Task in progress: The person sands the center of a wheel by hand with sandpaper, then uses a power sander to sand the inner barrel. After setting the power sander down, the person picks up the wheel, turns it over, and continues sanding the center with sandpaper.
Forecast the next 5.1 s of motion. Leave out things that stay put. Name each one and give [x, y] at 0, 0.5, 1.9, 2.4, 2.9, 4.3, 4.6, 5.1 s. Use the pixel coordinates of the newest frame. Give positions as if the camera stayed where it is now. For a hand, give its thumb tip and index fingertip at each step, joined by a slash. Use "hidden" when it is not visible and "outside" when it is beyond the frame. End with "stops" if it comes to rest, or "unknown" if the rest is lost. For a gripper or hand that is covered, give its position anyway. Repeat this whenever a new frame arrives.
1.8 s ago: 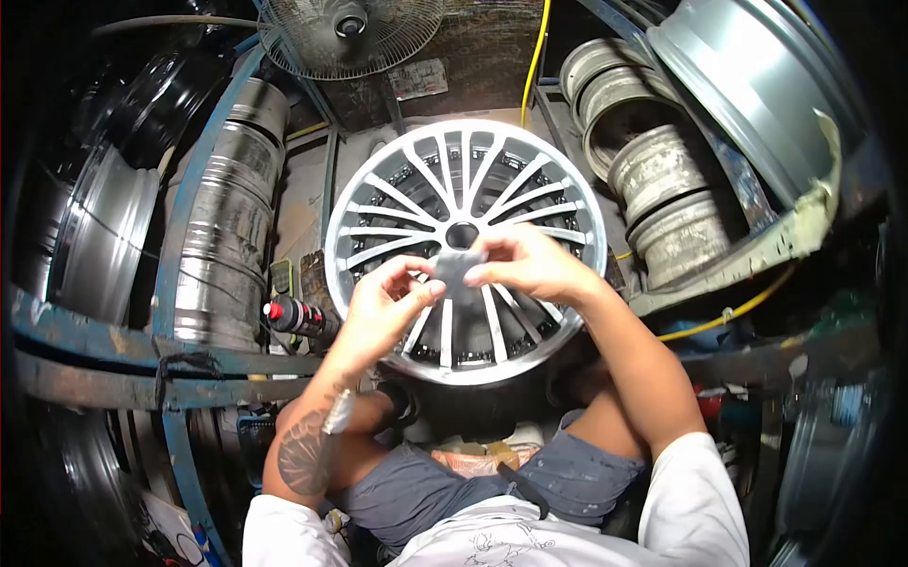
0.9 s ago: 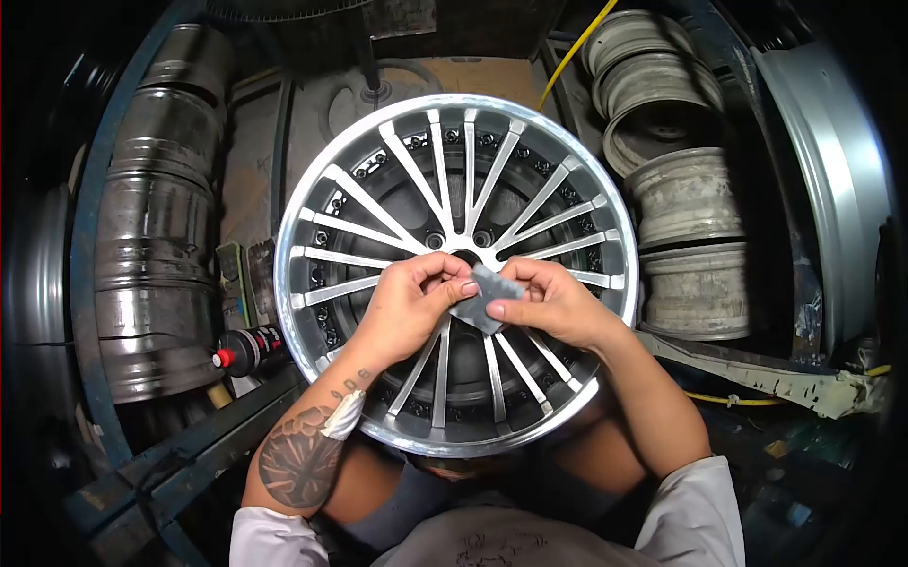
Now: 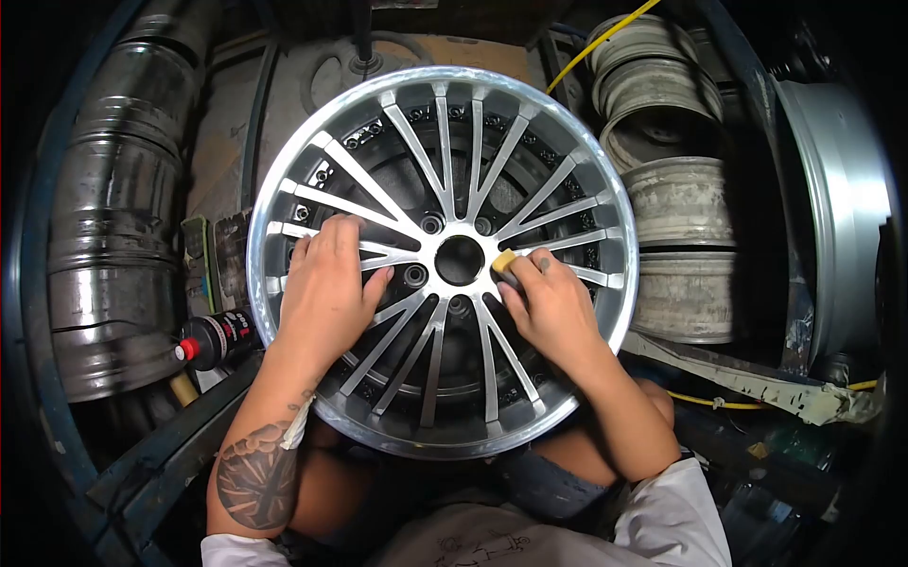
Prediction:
small gray and yellow sandpaper piece: [505, 264] [490, 248] [472, 243] [450, 237] [456, 245] [444, 304] [458, 301] [459, 301]
left hand: [379, 269]/[359, 221] [381, 260]/[359, 239] [371, 274]/[362, 235] [374, 274]/[366, 236] stops
right hand: [509, 288]/[514, 271] [506, 270]/[493, 247] [496, 260]/[486, 231] [469, 261]/[465, 226] [492, 265]/[466, 231] [476, 323]/[453, 289] [483, 310]/[462, 282] [486, 307]/[462, 289]

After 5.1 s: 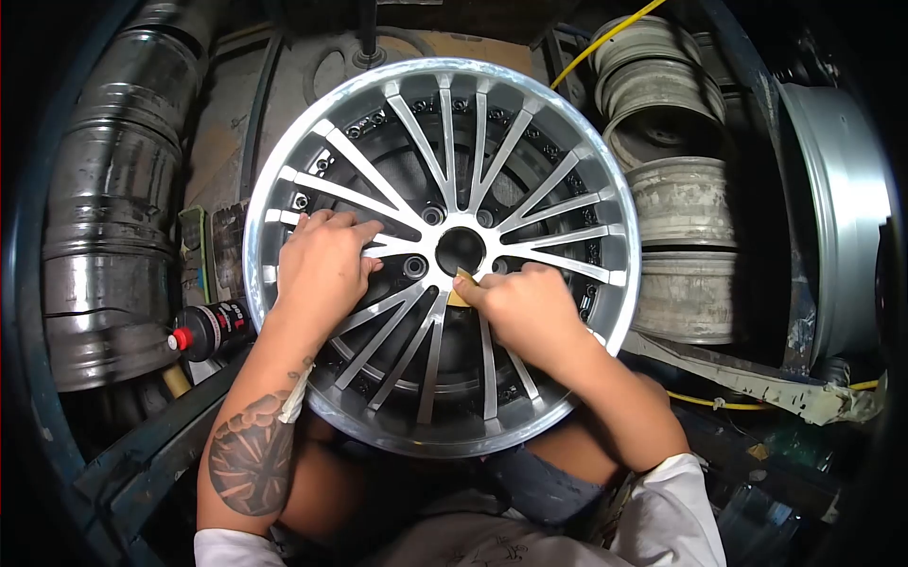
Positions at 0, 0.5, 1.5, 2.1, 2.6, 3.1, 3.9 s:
small gray and yellow sandpaper piece: [460, 293] [494, 259] [527, 259] [491, 269] [486, 276] [480, 282] [491, 276]
left hand: [369, 262]/[374, 227] [462, 250]/[457, 235] [385, 250]/[389, 194] [380, 262]/[393, 195] [371, 257]/[392, 197] [369, 258]/[392, 198] [376, 262]/[403, 196]
right hand: [488, 300]/[463, 281] [493, 265]/[481, 270] [527, 280]/[538, 268] [513, 286]/[493, 278] [505, 291]/[484, 287] [506, 292]/[478, 288] [514, 286]/[493, 282]

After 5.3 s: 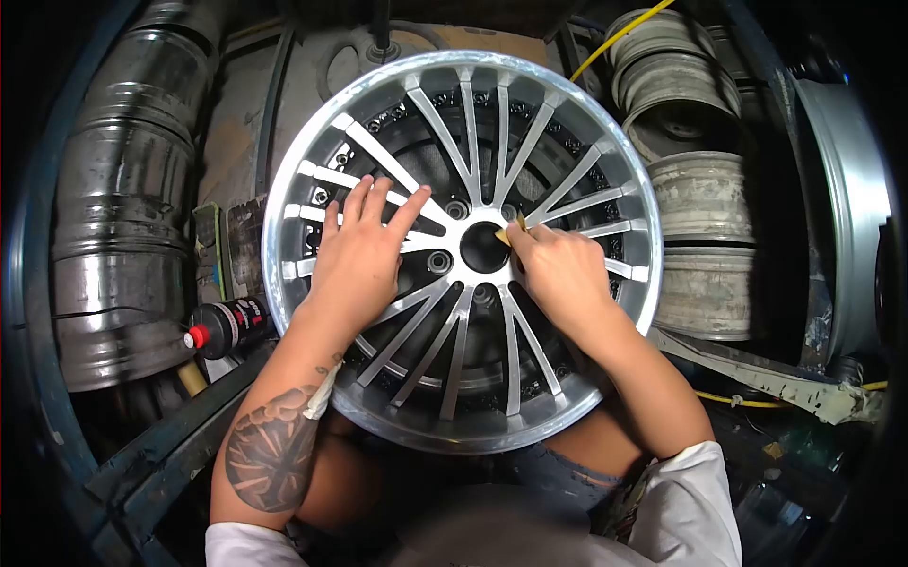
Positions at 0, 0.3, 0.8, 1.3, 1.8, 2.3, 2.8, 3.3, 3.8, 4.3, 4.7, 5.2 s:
small gray and yellow sandpaper piece: [509, 232] [517, 242] [506, 231] [559, 228] [534, 226] [532, 232] [552, 185] [562, 206] [571, 213] [518, 234] [524, 229] [542, 193]
left hand: [390, 252]/[421, 190] [386, 250]/[419, 190] [385, 251]/[419, 191] [390, 251]/[422, 185] [392, 250]/[429, 184] [392, 252]/[429, 184] [392, 252]/[433, 185] [500, 294]/[480, 264] [615, 419]/[598, 420] [603, 412]/[581, 417] [601, 414]/[586, 410] [608, 416]/[597, 406]
right hand: [535, 253]/[527, 234] [536, 261]/[526, 240] [530, 248]/[527, 232] [554, 218]/[548, 224] [531, 254]/[526, 231] [541, 263]/[518, 231] [541, 214]/[528, 187] [559, 222]/[566, 200] [558, 227]/[571, 226] [532, 249]/[523, 222] [537, 243]/[522, 219] [546, 222]/[534, 195]

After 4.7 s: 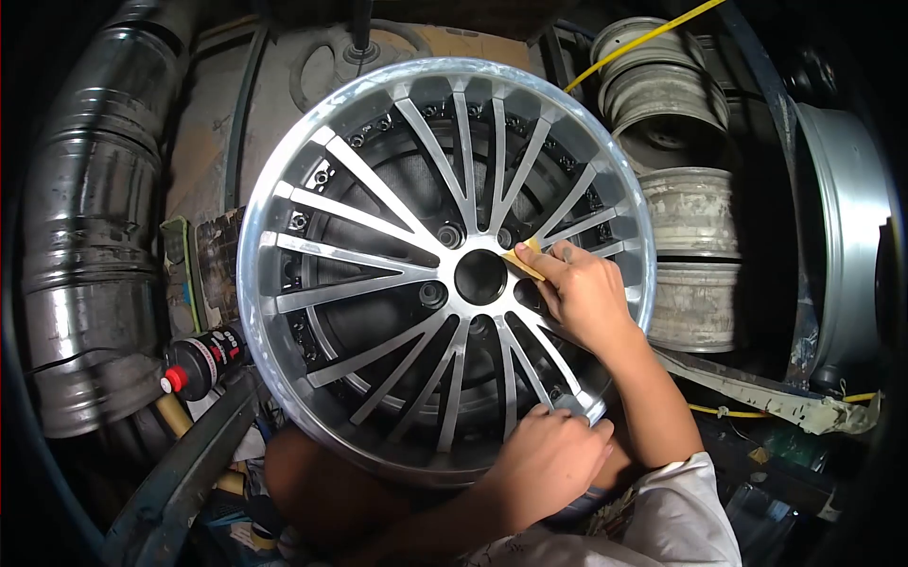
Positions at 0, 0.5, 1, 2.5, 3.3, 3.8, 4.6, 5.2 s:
small gray and yellow sandpaper piece: [522, 259] [547, 226] [509, 270] [521, 265] [515, 280] [513, 281] [507, 297] [537, 292]
left hand: [604, 446]/[588, 442] [610, 447]/[599, 436] [607, 447]/[605, 425] [598, 454]/[600, 430] [604, 462]/[609, 437] [604, 462]/[611, 433] [603, 464]/[609, 439] [602, 476]/[610, 453]
right hand: [536, 274]/[521, 248] [551, 257]/[540, 229] [536, 289]/[515, 257] [551, 288]/[522, 246] [549, 296]/[531, 260] [543, 303]/[527, 264] [533, 318]/[522, 283] [546, 312]/[535, 264]

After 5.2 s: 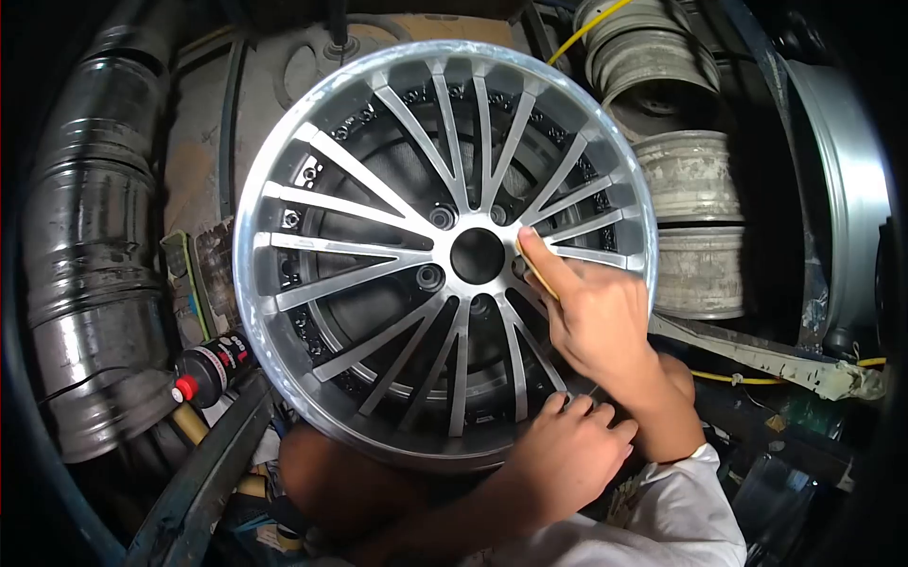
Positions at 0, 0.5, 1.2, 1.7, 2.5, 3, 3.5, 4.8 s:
small gray and yellow sandpaper piece: [533, 266] [520, 271] [501, 275] [488, 250] [476, 240] [477, 238] [490, 236] [525, 264]
right hand: [544, 286]/[528, 238] [539, 293]/[521, 243] [533, 298]/[517, 252] [519, 274]/[497, 227] [517, 254]/[474, 216] [516, 251]/[474, 218] [523, 250]/[476, 219] [515, 268]/[496, 266]

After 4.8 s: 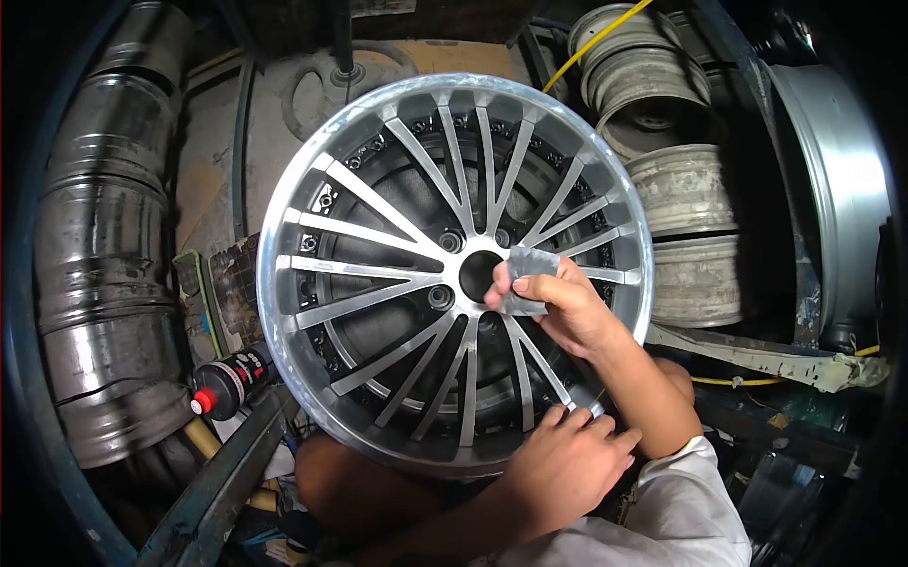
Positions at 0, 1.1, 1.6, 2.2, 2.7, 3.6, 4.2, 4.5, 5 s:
small gray and yellow sandpaper piece: [528, 281] [482, 258] [485, 252] [474, 256] [484, 252] [451, 280] [454, 288] [458, 274] [478, 258]
right hand: [519, 285]/[501, 283] [508, 272]/[483, 246] [511, 264]/[480, 238] [507, 265]/[467, 238] [511, 267]/[482, 243] [478, 290]/[448, 264] [475, 300]/[450, 270] [481, 297]/[458, 257] [503, 276]/[484, 243]

